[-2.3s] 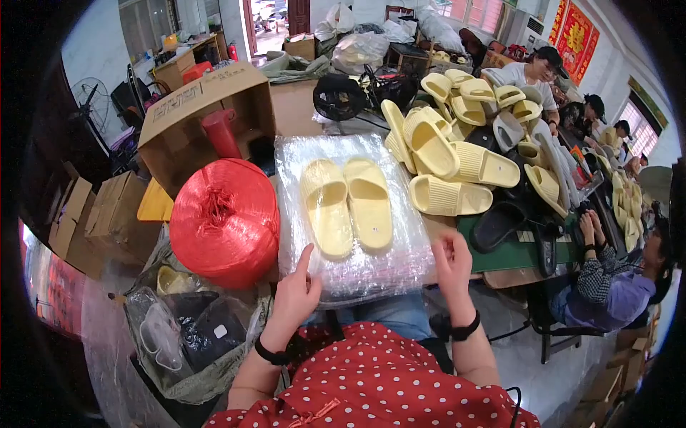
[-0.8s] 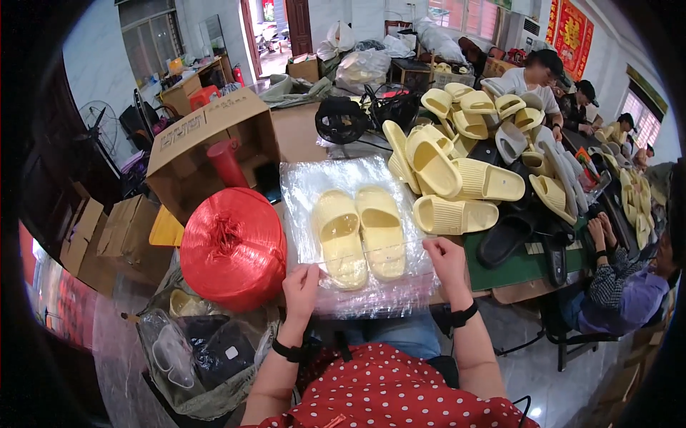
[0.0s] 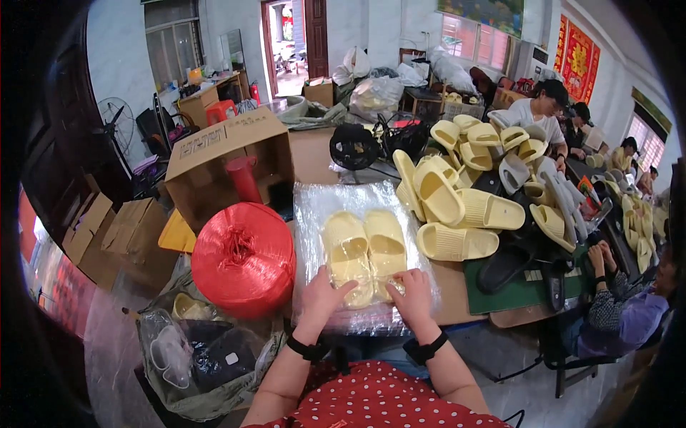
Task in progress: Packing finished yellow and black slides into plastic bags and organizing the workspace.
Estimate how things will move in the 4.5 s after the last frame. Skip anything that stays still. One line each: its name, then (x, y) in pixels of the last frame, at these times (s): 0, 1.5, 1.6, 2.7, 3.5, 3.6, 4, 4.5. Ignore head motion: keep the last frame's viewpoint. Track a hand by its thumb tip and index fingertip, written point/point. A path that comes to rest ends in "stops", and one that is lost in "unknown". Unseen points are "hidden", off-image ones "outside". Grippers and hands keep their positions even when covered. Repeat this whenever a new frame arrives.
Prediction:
bagged pair of yellow slides: (364, 255) (315, 244) (198, 223) (196, 333) (188, 340) stops
pair of yellow slides: (437, 190) (437, 190) (437, 190) (437, 190) (438, 176) (441, 162) (445, 154) (394, 203)
left hand: (353, 284)/(327, 272) (311, 312)/(306, 288) (216, 298)/(199, 277) (169, 358)/(157, 356) (364, 303)/(358, 275) stops
right hand: (390, 287)/(398, 280) (386, 311)/(394, 289) (393, 298)/(400, 284) (396, 293)/(399, 287) (457, 188)/(458, 188) (470, 177)/(464, 175) (510, 168)/(493, 162) (421, 211)/(425, 207)

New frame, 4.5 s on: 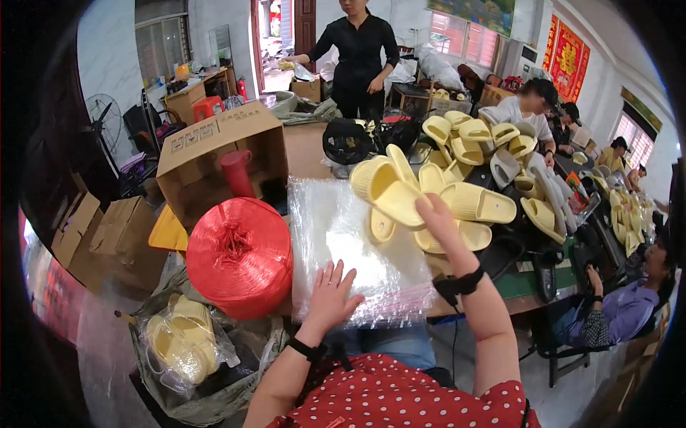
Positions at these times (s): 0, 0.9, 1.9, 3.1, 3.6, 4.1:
pair of yellow slides: (388, 195) (345, 225) (367, 240) (465, 291) (391, 314) (397, 301)
left hand: (360, 298)/(351, 272) (360, 298)/(350, 272) (360, 300)/(349, 271) (354, 292)/(359, 285) (355, 282)/(359, 277) (381, 307)/(395, 290)
right hand: (415, 202)/(418, 199) (340, 228)/(352, 218) (367, 238)/(377, 239) (464, 297)/(465, 287) (408, 324)/(412, 318) (397, 306)/(405, 307)

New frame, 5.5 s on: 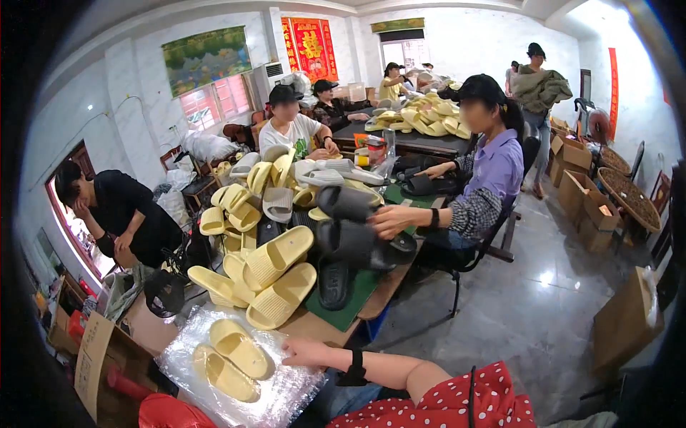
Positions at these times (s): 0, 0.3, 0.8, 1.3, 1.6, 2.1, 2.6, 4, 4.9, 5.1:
pair of yellow slides: (233, 360) (233, 360) (231, 355) (243, 375) (244, 380) (236, 387) (236, 396) hidden hidden hidden
clear plastic bag: (241, 369) (244, 368) (239, 363) (239, 364) (247, 369) (247, 374) (243, 384) hidden hidden hidden
left hand: outside outside (220, 422)/(214, 417) (229, 418)/(228, 410) outside/(241, 413) outside/(235, 417) (223, 427)/(228, 417) unknown
right hand: (283, 359)/(285, 344) (296, 353)/(293, 355) (270, 328)/(269, 331) (281, 374)/(294, 367) (341, 324)/(341, 314) (538, 289)/(542, 293) (399, 333)/(405, 338) (269, 340)/(263, 334) (299, 370)/(286, 362) (306, 369)/(294, 362)

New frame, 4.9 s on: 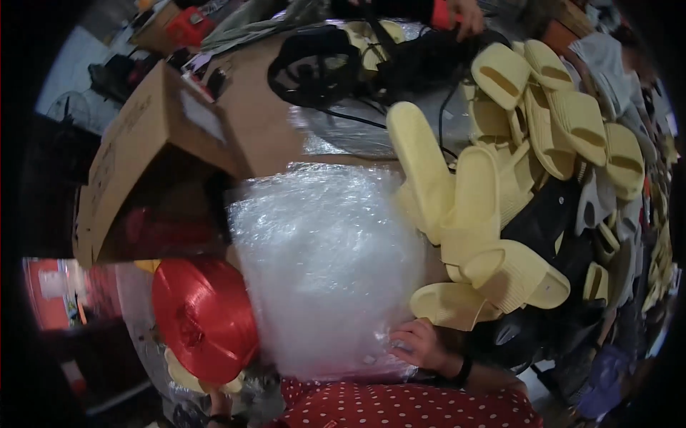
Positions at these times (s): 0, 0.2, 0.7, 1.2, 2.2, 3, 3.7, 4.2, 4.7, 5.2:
pair of yellow slides: (202, 377) (199, 375) (200, 363) (197, 367) (197, 367) (197, 367) (197, 367) (197, 367) (197, 367) (246, 361)
clear plastic bag: (204, 381) (201, 378) (200, 367) (196, 373) (196, 373) (196, 373) (196, 373) (196, 373) (196, 373) (245, 365)
green woven sack with yellow tag: (230, 396) (230, 396) (230, 396) (230, 396) (230, 396) (230, 396) (193, 358) (187, 355) (140, 374) (179, 369)
red and black chair: hidden hidden (312, 424) outside outside hidden hidden hidden hidden hidden
roll of red twine: (204, 318) (204, 318) (204, 318) (204, 318) (204, 318) (209, 306) (226, 300) (224, 306) (227, 308) (220, 308)
left hand: (215, 383)/(219, 377) (221, 384)/(227, 380) (214, 398)/(212, 399) outside outside (221, 397)/(218, 403) (186, 352)/(185, 348) (165, 332)/(168, 327) (149, 373)/(150, 365) (163, 377)/(165, 369)
right hand: (391, 352)/(392, 338) (397, 349)/(397, 338) (404, 330)/(403, 319) (409, 324)/(407, 310) (376, 336)/(362, 322) (227, 360)/(192, 332) (259, 385)/(264, 380) (199, 335)/(180, 315) (214, 344)/(188, 316) (268, 393)/(286, 384)

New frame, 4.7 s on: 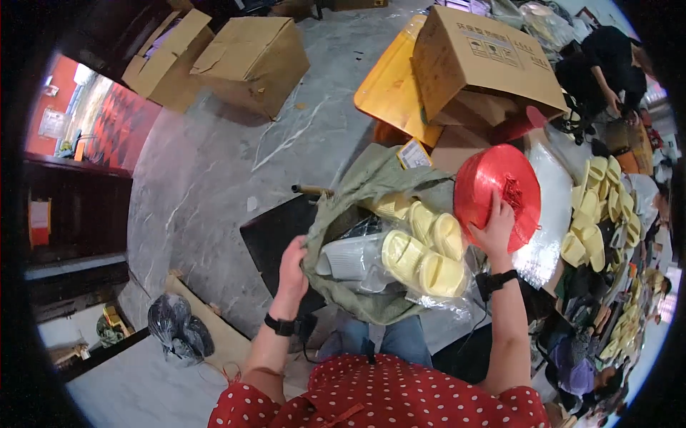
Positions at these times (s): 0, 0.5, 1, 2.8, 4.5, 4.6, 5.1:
pair of yellow slides: (424, 255) (418, 258) (382, 217) (361, 221) (437, 363) (422, 365) (388, 377)
clear plastic bag: (427, 262) (417, 263) (385, 220) (364, 226) (434, 364) (419, 367) (384, 381)
green woven sack with yellow tag: (375, 238) (385, 245) (406, 257) (394, 245) (436, 365) (426, 375) (399, 402)
left hand: (301, 247)/(310, 235) (313, 258)/(310, 248) (340, 259)/(335, 244) (340, 272)/(307, 261) (414, 358)/(414, 347) (406, 346)/(396, 339) (411, 357)/(405, 342)
right hand: (472, 223)/(498, 189) (445, 291)/(470, 281) (381, 243)/(394, 219) (463, 241)/(470, 222) (433, 407)/(432, 398) (416, 427)/(417, 418) outside

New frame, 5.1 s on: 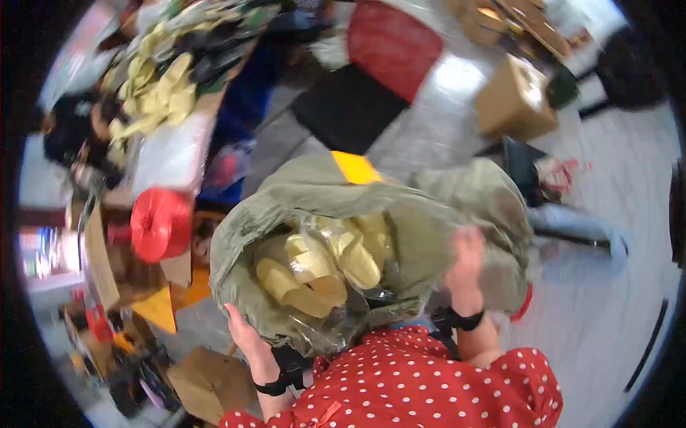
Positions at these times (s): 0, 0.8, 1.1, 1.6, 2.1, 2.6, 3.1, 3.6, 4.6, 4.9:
green woven sack with yellow tag: (327, 251) (361, 246) (391, 239) (481, 233) (457, 225) (403, 208) (389, 204) (390, 221) (387, 161) (407, 102)
red and black chair: (370, 80) (370, 80) (370, 80) (370, 80) (370, 80) (370, 80) (370, 80) (377, 68) (294, 61) (294, 61)
left hand: (226, 305)/(239, 296) (306, 240)/(310, 243) (369, 259)/(364, 255) (501, 267)/(496, 263) (478, 219)/(462, 210) (450, 78)/(464, 63) (451, 72)/(465, 64) (419, 56)/(422, 51) (324, 189)/(340, 138) (358, 158)/(361, 100)
right hand: (441, 239)/(442, 233) (415, 263)/(416, 256) (409, 308)/(416, 260) (469, 294)/(470, 277) (476, 258)/(474, 249) (446, 235)/(446, 228) (440, 252)/(440, 245) (426, 291)/(426, 281) (419, 180)/(416, 171) (454, 129)/(445, 118)

